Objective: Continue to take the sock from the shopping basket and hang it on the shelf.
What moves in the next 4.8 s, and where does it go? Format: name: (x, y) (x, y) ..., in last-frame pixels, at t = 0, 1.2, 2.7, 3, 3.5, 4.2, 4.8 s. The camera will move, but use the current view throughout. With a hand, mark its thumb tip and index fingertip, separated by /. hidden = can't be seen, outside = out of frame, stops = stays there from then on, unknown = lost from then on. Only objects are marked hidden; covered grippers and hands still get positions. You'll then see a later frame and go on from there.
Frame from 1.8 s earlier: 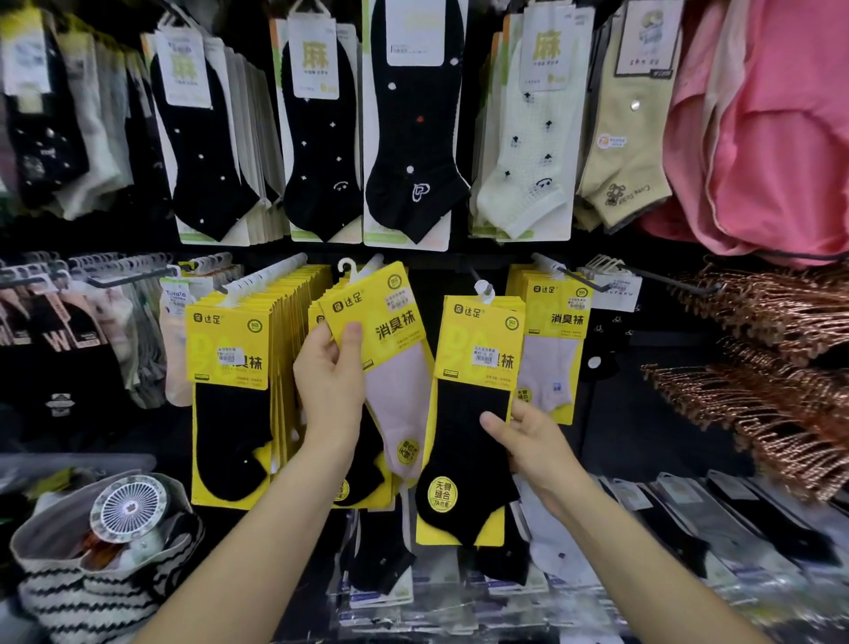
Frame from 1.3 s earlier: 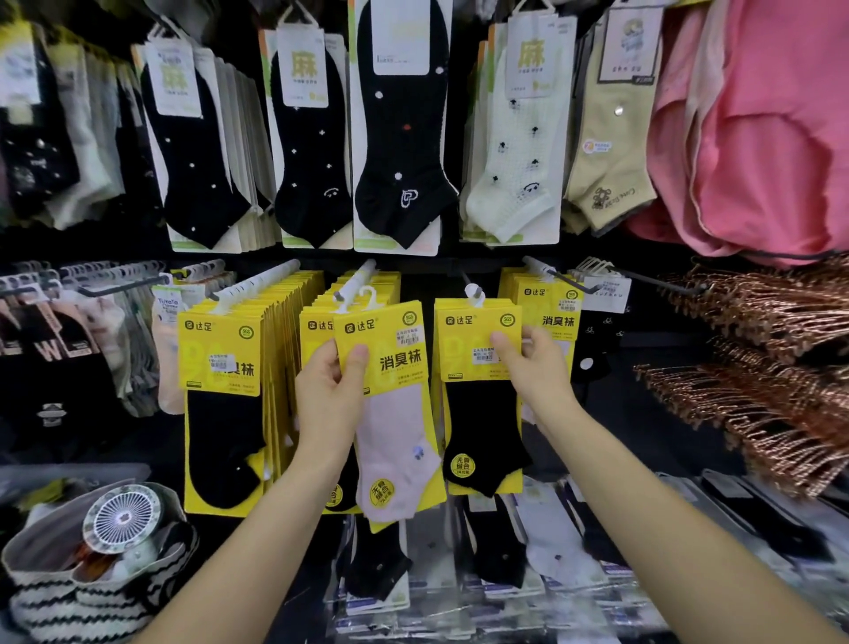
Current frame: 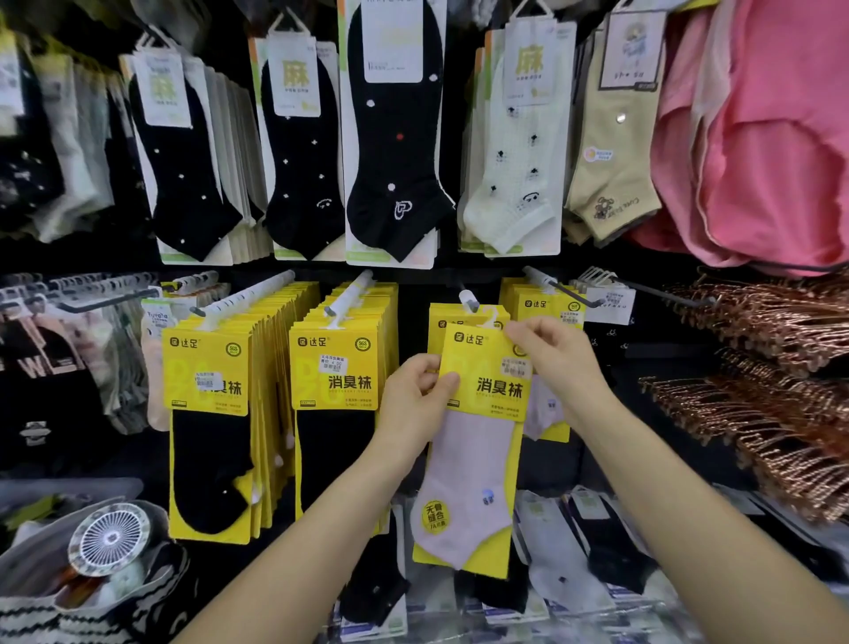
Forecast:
lilac socks on yellow card: (471, 445) (470, 416) (459, 468) stops
left hand: (454, 373)/(459, 367) (457, 394)/(436, 360) outside outside outside outside outside/(425, 622)
right hand: (504, 318)/(503, 330) (473, 326)/(488, 322) outside outside outside outside outside/(478, 637)

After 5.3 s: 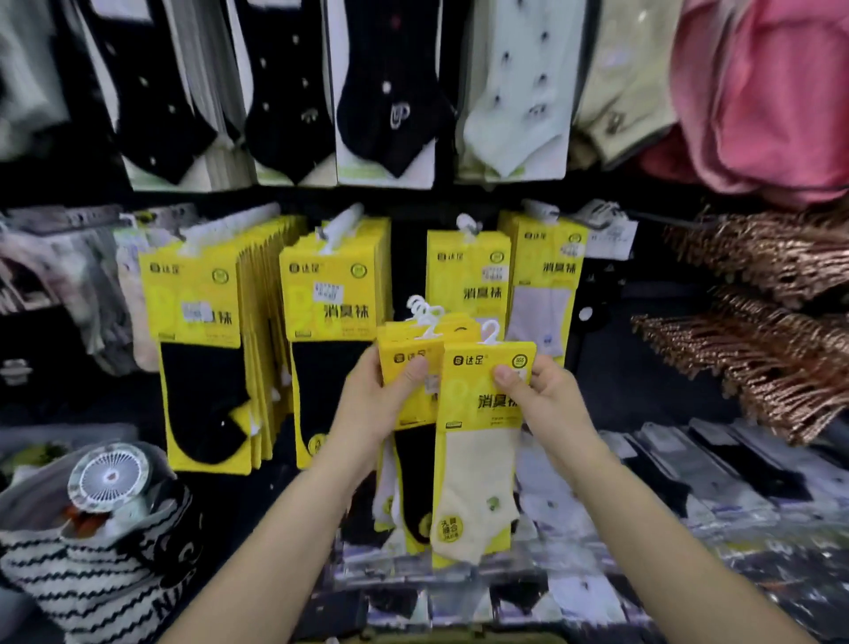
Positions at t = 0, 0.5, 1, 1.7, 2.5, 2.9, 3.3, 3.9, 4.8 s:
cream socks on yellow card: (479, 451) (485, 340) (489, 339) hidden hidden hidden hidden hidden hidden
black socks on yellow card: (413, 445) (391, 357) (415, 377) (459, 390) (476, 334) (476, 327) hidden hidden hidden
white socks on yellow card: hidden hidden hidden (402, 389) (396, 373) (417, 379) (462, 386) (492, 364) (482, 343)
lilac socks on yellow card: hidden hidden hidden hidden (342, 414) (359, 419) (396, 406) (408, 379) (386, 378)
left hand: (425, 361)/(418, 347) (372, 252)/(368, 244) (402, 269)/(398, 263) (407, 286)/(410, 275) (363, 280)/(366, 277) (397, 284)/(396, 276) (420, 296)/(417, 285) (382, 289)/(393, 304) (354, 290)/(372, 299)
right hand: (495, 368)/(494, 362) (489, 255)/(497, 263) (500, 260)/(527, 255) (479, 284)/(486, 278) (489, 253)/(497, 247) (452, 275)/(477, 278) (460, 288)/(473, 286) (475, 279)/(481, 275) (498, 253)/(503, 268)

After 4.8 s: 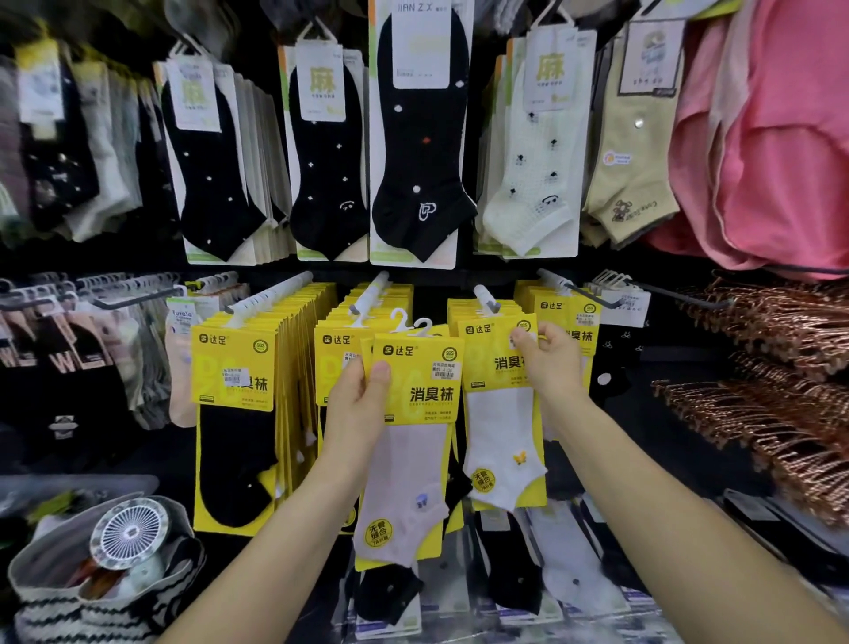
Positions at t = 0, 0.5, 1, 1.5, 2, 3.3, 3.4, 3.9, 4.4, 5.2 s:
lilac socks on yellow card: (409, 449) (439, 451) (504, 443) (500, 409) (492, 333) hidden hidden hidden hidden hidden
black socks with yellow emblem on card: (456, 481) (487, 488) (418, 438) (415, 445) (481, 458) (488, 403) (489, 405) (486, 467) stops
left hand: (381, 362)/(397, 370) (419, 360)/(435, 367) (383, 355)/(400, 362) (384, 357)/(402, 360) (462, 367)/(478, 369) (479, 345)/(460, 312) (477, 348)/(460, 316) (462, 538)/(434, 492) outside outside
right hand: (516, 325)/(521, 338) (489, 345)/(499, 353) (533, 337)/(542, 341) (513, 321)/(525, 325) (541, 347)/(519, 365) (501, 340)/(498, 320) (501, 346)/(501, 322) (524, 522)/(533, 492) outside outside

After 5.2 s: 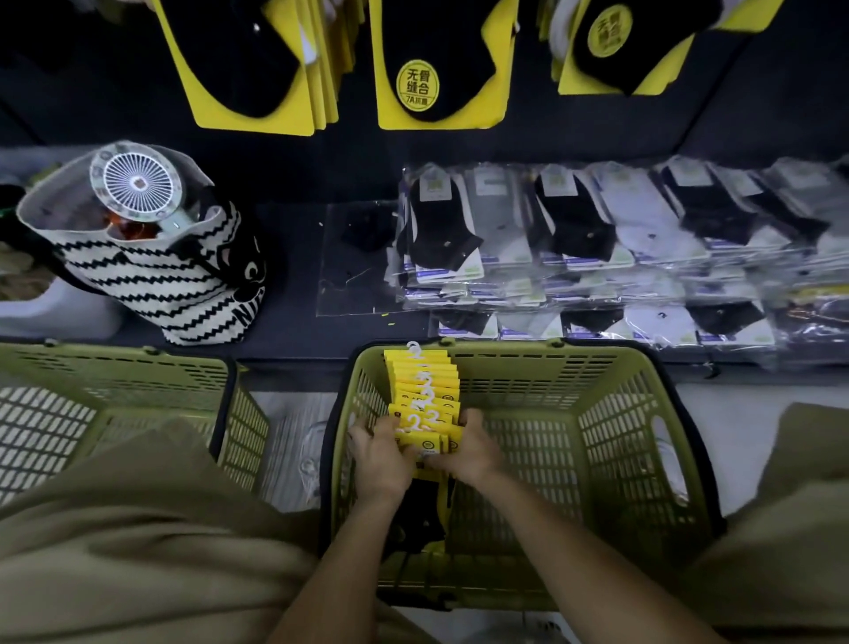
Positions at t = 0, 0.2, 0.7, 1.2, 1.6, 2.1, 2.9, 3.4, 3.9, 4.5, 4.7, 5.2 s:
black socks with yellow emblem on card: (419, 491) (417, 494) (430, 499) (463, 511) (490, 492) (582, 384) (740, 53) (733, 56) (752, 56) (736, 72) (747, 53) outside
grey socks on yellow card: hidden hidden hidden hidden hidden hidden (607, 107) (621, 83) (630, 82) (632, 75) (644, 50) outside
left hand: (416, 447)/(398, 416) (419, 450)/(387, 410) (438, 470)/(408, 412) (458, 503)/(433, 440) (485, 451)/(458, 406) (570, 301)/(532, 263) outside outside outside outside outside outside
right hand: (421, 456)/(455, 421) (425, 459)/(455, 412) (447, 474)/(457, 430) (466, 501)/(479, 440) (490, 452)/(498, 413) (574, 298)/(608, 296) outside outside outside outside outside outside

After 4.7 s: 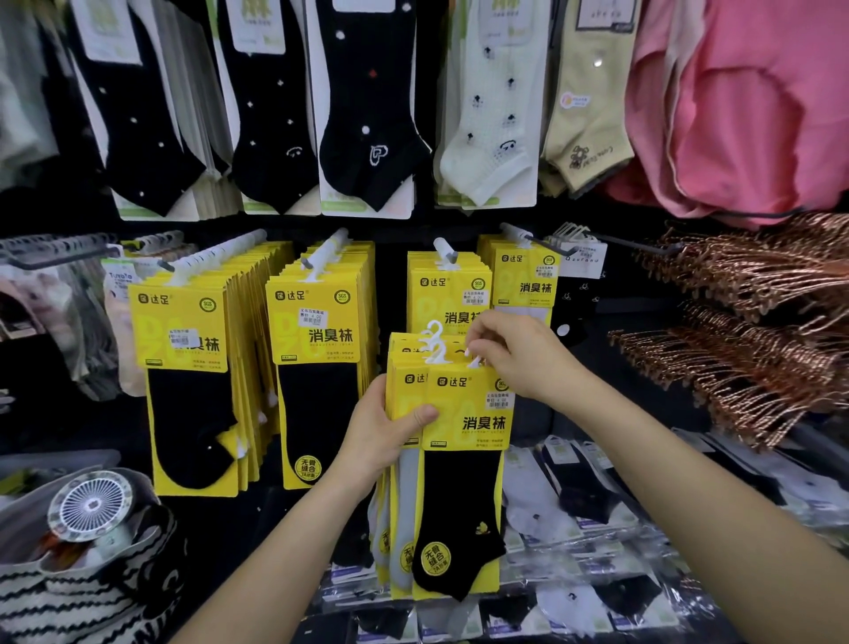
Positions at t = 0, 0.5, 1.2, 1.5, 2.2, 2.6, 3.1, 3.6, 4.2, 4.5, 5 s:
black socks with yellow emblem on card: (462, 478) (450, 367) (471, 391) hidden hidden hidden hidden hidden hidden hidden hidden
grey socks on yellow card: (405, 485) (361, 448) (413, 435) (463, 417) (452, 360) (472, 290) hidden hidden hidden hidden hidden
plain black socks on yellow card: hidden hidden hidden (402, 446) (378, 436) (422, 423) (460, 420) (460, 424) (454, 357) (448, 356) (468, 280)
grey socks on yellow card: hidden hidden hidden hidden hidden hidden (400, 428) (398, 435) (354, 424) (355, 434) (437, 425)
left hand: (433, 408)/(415, 376) (354, 367)/(334, 346) (410, 353)/(389, 333) (407, 342)/(397, 333) (358, 345)/(347, 333) (407, 329)/(391, 321) (426, 346)/(403, 325) (435, 352)/(415, 330) (344, 342)/(325, 324) (350, 346)/(331, 328) (410, 331)/(399, 315)
right hand: (474, 333)/(470, 344) (457, 243)/(454, 251) (416, 339)/(444, 330) (466, 321)/(470, 313) (462, 284)/(479, 278) (421, 332)/(450, 328) (467, 320)/(476, 311) (467, 301)/(468, 311) (460, 240)/(458, 250) (459, 234)/(459, 238) (443, 319)/(459, 315)

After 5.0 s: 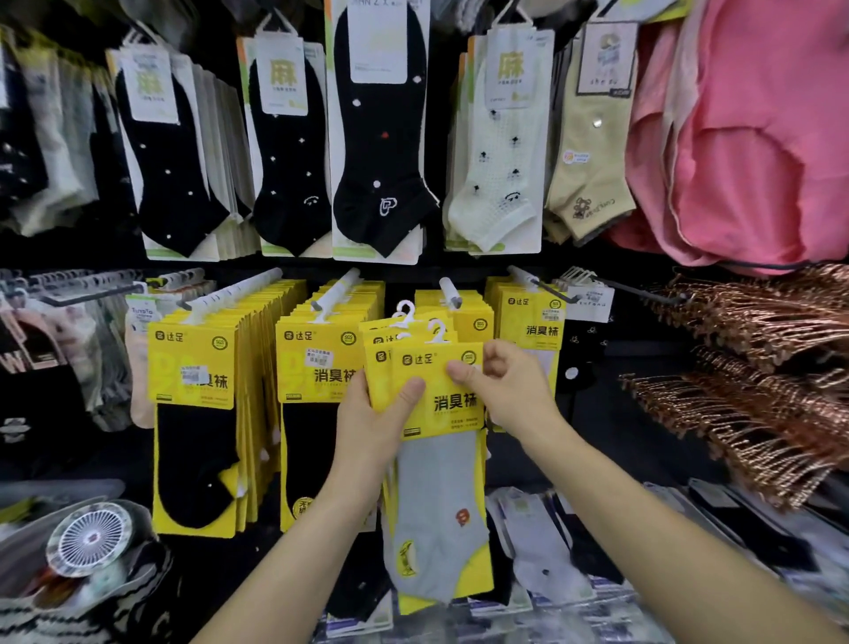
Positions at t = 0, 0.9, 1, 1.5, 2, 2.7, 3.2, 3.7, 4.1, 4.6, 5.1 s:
grey socks on yellow card: (438, 471) (463, 405) (464, 402) hidden hidden hidden hidden hidden hidden hidden hidden
white socks on yellow card: hidden (391, 454) (397, 453) (447, 452) (440, 447) (463, 412) (450, 400) (473, 439) hidden hidden hidden
lilac socks on yellow card: hidden hidden hidden hidden hidden (375, 428) (350, 421) (422, 434) (458, 423) (454, 408) hidden
grey socks on yellow card: hidden hidden hidden hidden hidden (339, 351) (293, 340) (375, 359) (383, 422) (373, 438) (443, 442)
left hand: (413, 375)/(402, 358) (366, 366)/(368, 358) (377, 366)/(378, 357) (432, 375)/(417, 362) (434, 380)/(419, 369) (358, 369)/(358, 360) (320, 355)/(322, 347) (394, 370)/(392, 358) (359, 364)/(371, 363) (355, 372)/(367, 370) (438, 377)/(445, 382)
right hand: (445, 363)/(463, 359) (477, 327)/(491, 324) (481, 331)/(497, 323) (469, 354)/(485, 346) (460, 327)/(459, 338) (485, 289)/(484, 302) (465, 286)/(466, 294) (448, 323)/(453, 327) (477, 309)/(479, 321) (464, 302)/(463, 308) (472, 323)/(473, 328)

